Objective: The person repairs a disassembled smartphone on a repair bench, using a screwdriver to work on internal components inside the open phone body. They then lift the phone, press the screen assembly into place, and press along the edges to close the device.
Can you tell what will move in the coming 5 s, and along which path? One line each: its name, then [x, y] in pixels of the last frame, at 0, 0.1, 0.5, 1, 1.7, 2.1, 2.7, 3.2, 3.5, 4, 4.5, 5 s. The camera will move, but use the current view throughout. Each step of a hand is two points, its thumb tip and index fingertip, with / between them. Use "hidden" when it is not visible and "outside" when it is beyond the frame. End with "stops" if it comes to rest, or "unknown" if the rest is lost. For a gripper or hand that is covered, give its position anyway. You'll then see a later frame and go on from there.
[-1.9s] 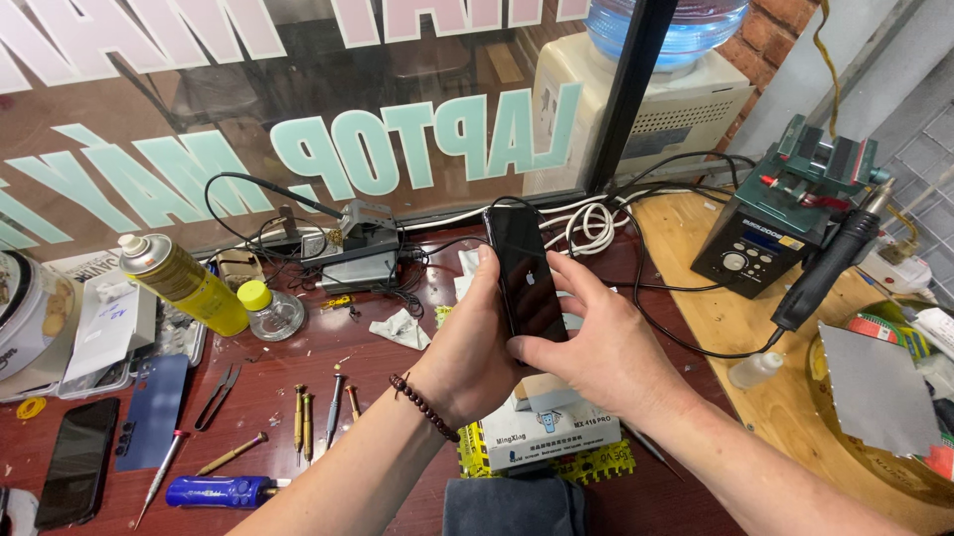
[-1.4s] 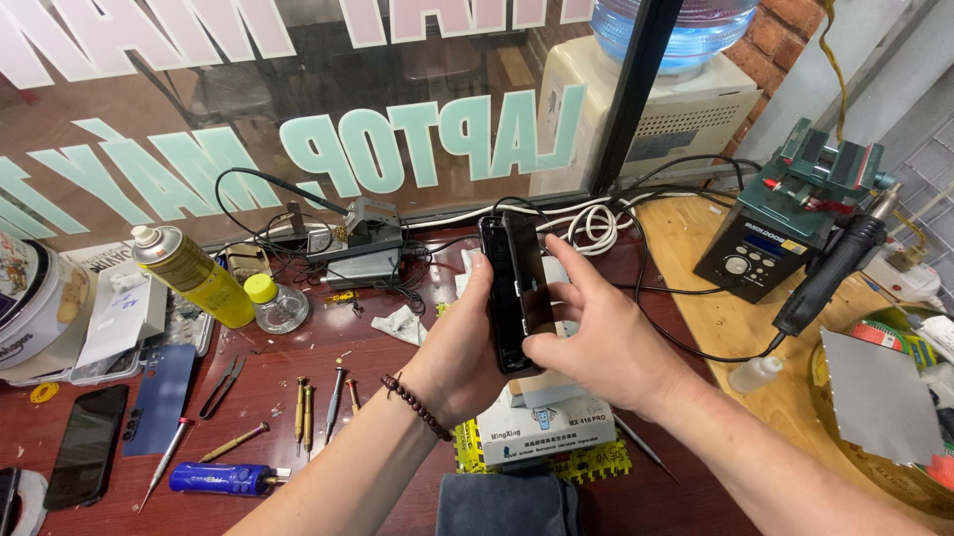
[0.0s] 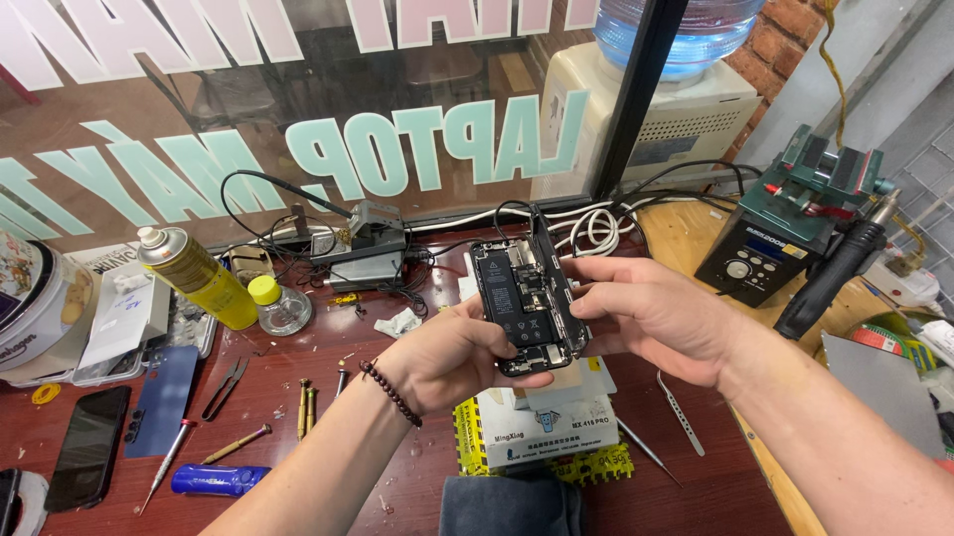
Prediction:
left hand: [513, 350]/[543, 294] [505, 347]/[544, 290] [508, 346]/[540, 288] [504, 341]/[539, 278] [459, 252]/[535, 272] [461, 268]/[533, 275] [466, 272]/[531, 279] [466, 271]/[525, 278] [465, 262]/[525, 271] [464, 261]/[523, 271] [468, 265]/[522, 275] [488, 269]/[550, 280]
right hand: [573, 300]/[531, 281] [573, 300]/[534, 280] [572, 300]/[531, 270] [581, 306]/[535, 254] [571, 297]/[533, 262] [563, 288]/[526, 266] [562, 282]/[530, 268] [564, 285]/[528, 267] [567, 290]/[532, 261] [571, 294]/[533, 264] [586, 306]/[544, 273] [531, 344]/[559, 256]

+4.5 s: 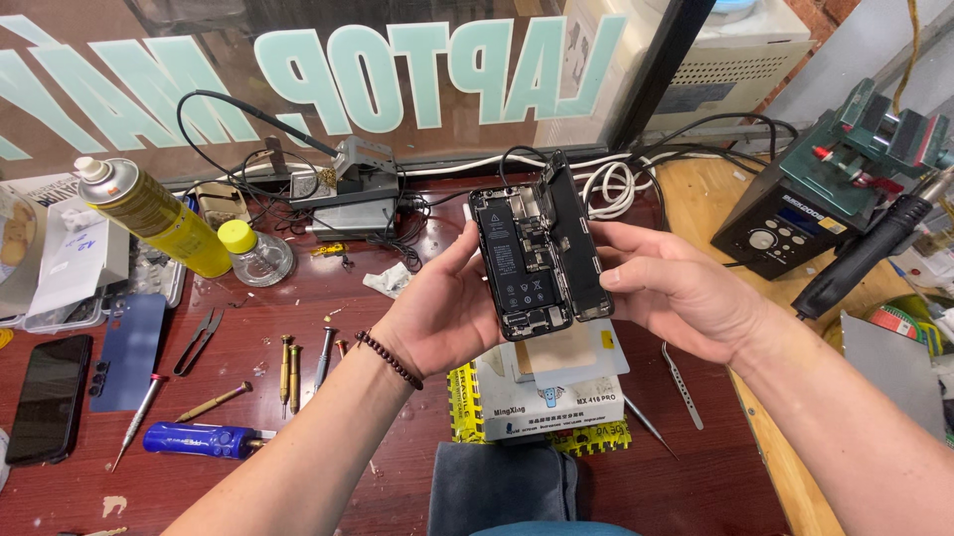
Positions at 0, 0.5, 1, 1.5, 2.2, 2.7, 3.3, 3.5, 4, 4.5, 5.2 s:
black smartphone with loose screen: [525, 259] [533, 256] [522, 264] [524, 260] [530, 264] [524, 278] [527, 297] stops
left hand: [472, 220]/[532, 234] [494, 226]/[563, 241] [503, 244]/[550, 255] [524, 277]/[542, 251] [531, 282]/[548, 258] [498, 247]/[507, 232] [482, 241]/[495, 227] stops
right hand: [607, 277]/[558, 234] [539, 313]/[576, 214] [579, 305]/[569, 228] [596, 301]/[561, 225] [602, 302]/[567, 227] [588, 315]/[557, 241] [581, 324]/[557, 261] stops

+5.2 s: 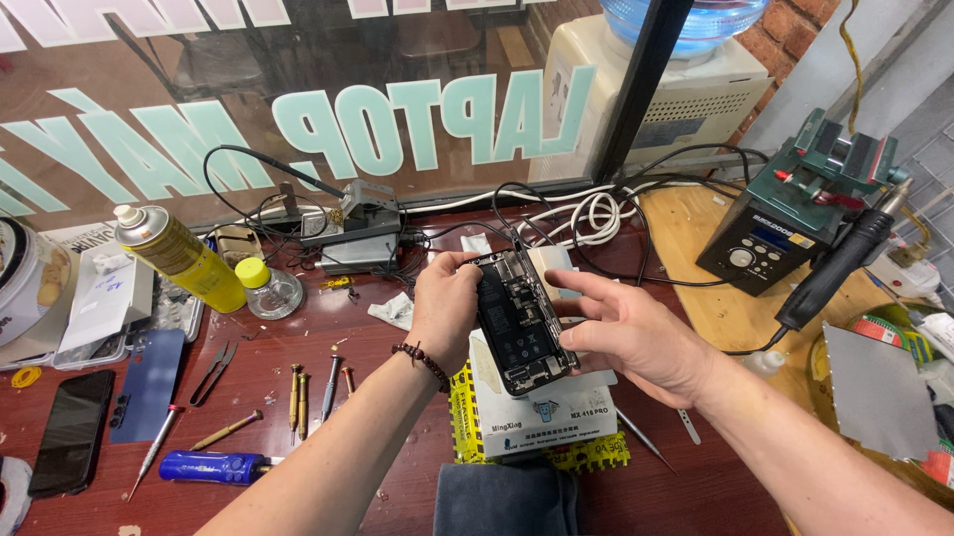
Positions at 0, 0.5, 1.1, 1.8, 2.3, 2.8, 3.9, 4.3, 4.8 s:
black smartphone with loose screen: [520, 320] [519, 317] [524, 309] [523, 307] [524, 306] [534, 304] [573, 279] [567, 283] [526, 283]
left hand: [478, 268]/[486, 260] [479, 271]/[484, 258] [513, 301]/[519, 276] [524, 317]/[519, 279] [525, 315]/[524, 275] [519, 299]/[530, 278] [562, 270]/[564, 259] [554, 281]/[556, 267] [525, 291]/[531, 259]
right hand: [564, 336]/[542, 281] [561, 338]/[545, 275] [572, 326]/[557, 268] [577, 328]/[558, 266] [575, 332]/[560, 263] [587, 319]/[567, 264] [657, 287]/[589, 284] [650, 295]/[580, 280] [570, 335]/[573, 246]

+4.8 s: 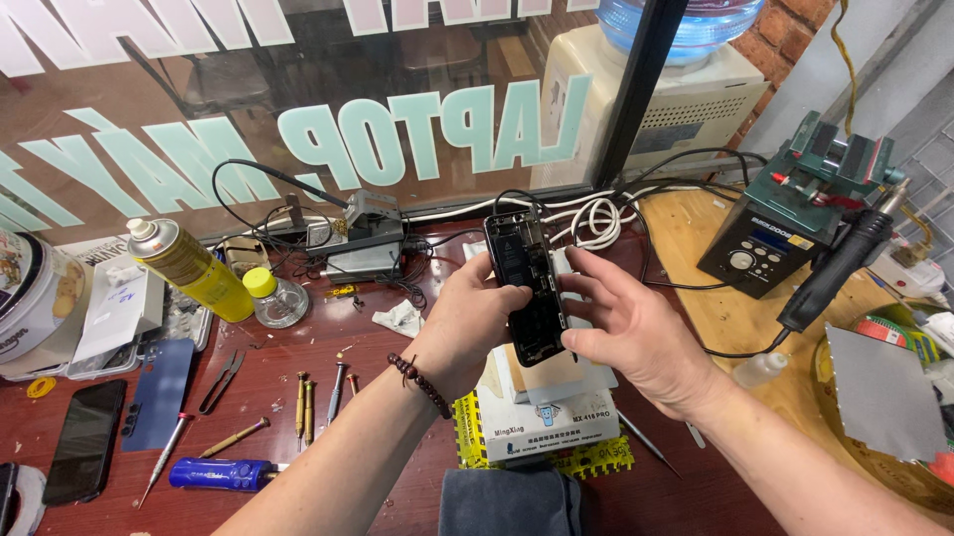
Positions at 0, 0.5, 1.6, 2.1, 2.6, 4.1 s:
black smartphone with loose screen: [526, 287] [535, 283] [541, 288] [540, 291] [539, 294] [547, 290]
left hand: [525, 295]/[530, 264] [522, 290]/[535, 258] [524, 298]/[539, 266] [524, 297]/[540, 271] [523, 296]/[538, 276] [544, 288]/[559, 280]
right hand: [569, 337]/[571, 250] [560, 346]/[574, 245] [552, 350]/[573, 244] [556, 347]/[571, 244] [558, 347]/[570, 248] [535, 353]/[565, 256]

